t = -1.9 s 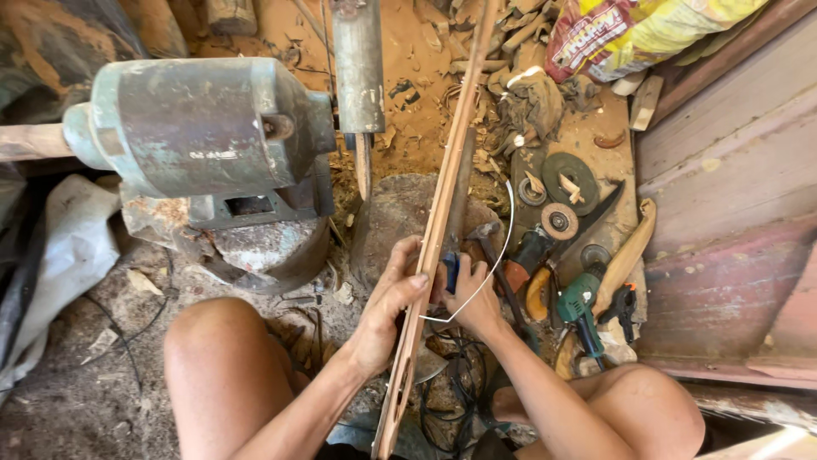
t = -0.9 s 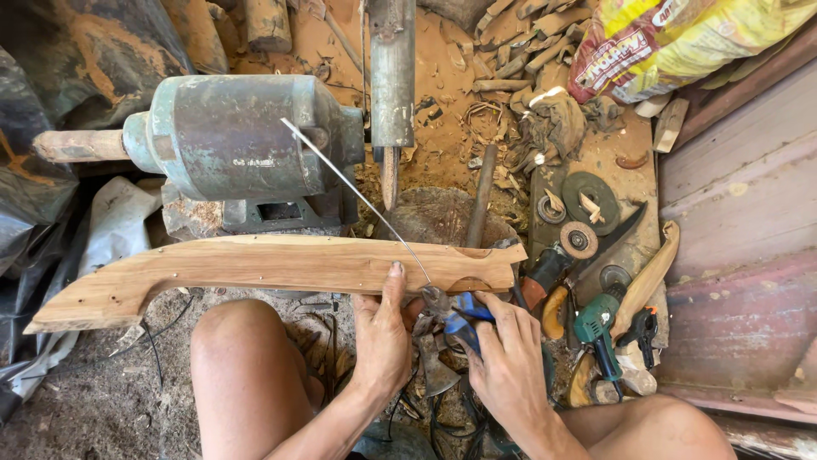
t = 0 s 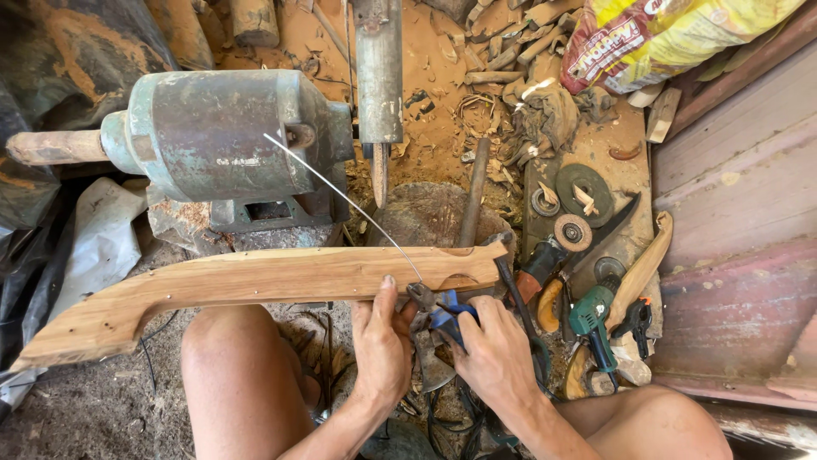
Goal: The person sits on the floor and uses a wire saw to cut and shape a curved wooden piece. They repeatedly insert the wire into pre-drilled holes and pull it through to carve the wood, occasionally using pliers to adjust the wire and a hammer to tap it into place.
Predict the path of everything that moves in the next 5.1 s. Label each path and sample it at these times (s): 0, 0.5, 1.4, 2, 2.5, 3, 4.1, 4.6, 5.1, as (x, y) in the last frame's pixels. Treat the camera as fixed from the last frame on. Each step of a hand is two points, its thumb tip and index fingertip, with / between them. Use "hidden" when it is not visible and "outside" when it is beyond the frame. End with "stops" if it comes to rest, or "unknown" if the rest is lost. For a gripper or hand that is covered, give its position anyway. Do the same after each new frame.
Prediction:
curved wooden sheath: (266, 277) (298, 270) (269, 319) (302, 336) (326, 327) stops
thin metal wire: (345, 198) (344, 205) hidden hidden hidden hidden (360, 251) (396, 317) (387, 333)
blue-handled pliers: (440, 313) (424, 301) (448, 352) (440, 358) (454, 354) stops
left hand: (385, 282)/(383, 270) (375, 276)/(352, 266) (322, 355)/(318, 343) (355, 361)/(355, 348) (351, 292)/(350, 290) (345, 293)/(346, 284) (363, 263)/(365, 263) (376, 302)/(369, 295) (384, 342)/(413, 329)
right hand: (459, 341)/(463, 319) (449, 327)/(445, 309) (445, 367)/(461, 367) (415, 337)/(421, 343) (520, 291)/(538, 280) (496, 292)/(499, 290) (432, 320)/(433, 314) (420, 333)/(416, 337) (446, 334)/(443, 347)

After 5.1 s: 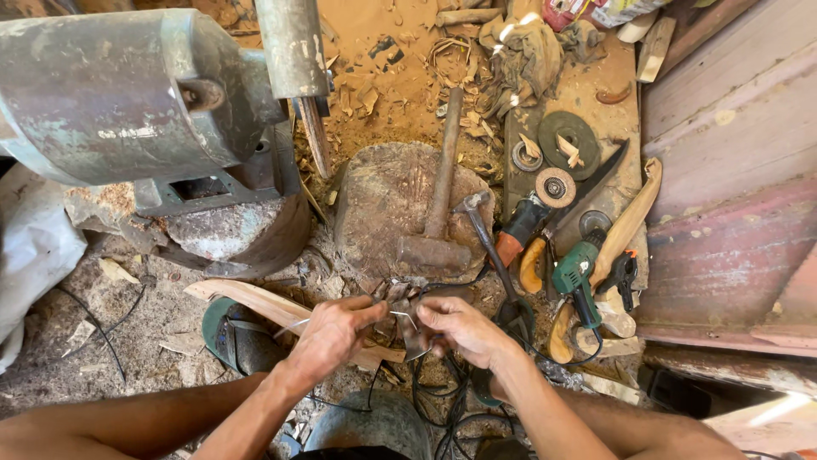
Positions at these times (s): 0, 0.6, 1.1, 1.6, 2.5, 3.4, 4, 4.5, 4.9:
thin metal wire: (357, 314) (371, 318) (398, 251) (393, 248) (394, 249) (387, 247) (385, 248) (393, 254) (393, 251)
small dark claw hammer: (485, 239) (485, 239) (474, 235) (488, 248) (462, 269) (458, 268) (458, 270) (450, 269) (487, 233)
left hand: (355, 323)/(386, 307) (362, 316)/(387, 315) (387, 256)/(395, 249) (369, 256)/(393, 254) (386, 253)/(396, 256) (384, 265)/(404, 253) (380, 262)/(404, 252) (391, 259)/(399, 257) (389, 267)/(390, 266)
right hand: (420, 312)/(417, 325) (428, 322)/(431, 335) (474, 262)/(492, 257) (485, 276)/(483, 290) (461, 293)/(466, 304) (457, 293)/(461, 305) (459, 290)/(462, 301) (455, 291)/(458, 301) (484, 253)/(492, 254)

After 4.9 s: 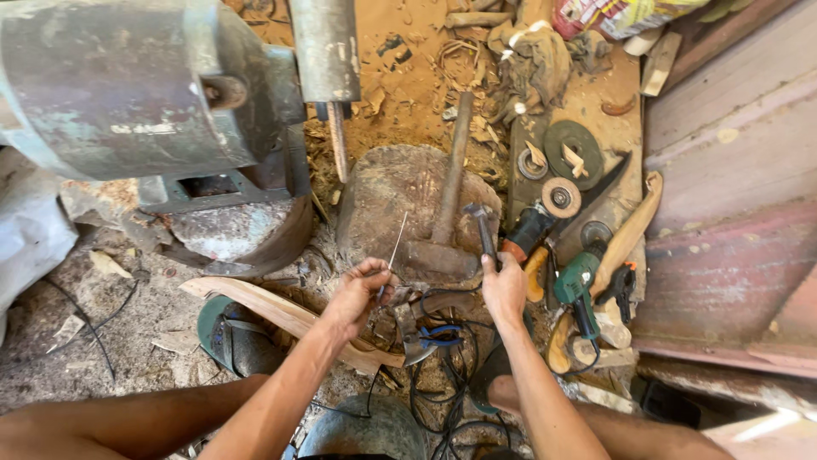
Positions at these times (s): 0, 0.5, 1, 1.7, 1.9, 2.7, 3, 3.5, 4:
curved wooden sheath: (294, 318) (294, 318) (294, 318) (292, 315) (291, 315) (293, 311) (347, 305) (382, 374) (384, 374)
thin metal wire: (393, 256) (404, 253) (394, 293) (412, 302) (410, 303) (510, 249) (523, 236) (518, 224) (463, 313)
small dark claw hammer: (486, 239) (470, 250) stops
left hand: (388, 272)/(390, 271) (405, 276)/(404, 271) (361, 266)/(366, 270) (327, 327)/(307, 333) (322, 319)/(316, 317) (388, 309)/(387, 303) (411, 314)/(417, 305) (450, 330)/(466, 279) (429, 319)/(448, 274)
right hand: (484, 259)/(491, 259) (417, 294)/(410, 287) (398, 303)/(391, 307) (424, 316)/(415, 321) (422, 317)/(417, 323) (502, 254)/(504, 257) (524, 241)/(521, 238) (515, 247)/(506, 232) (474, 333)/(474, 311)

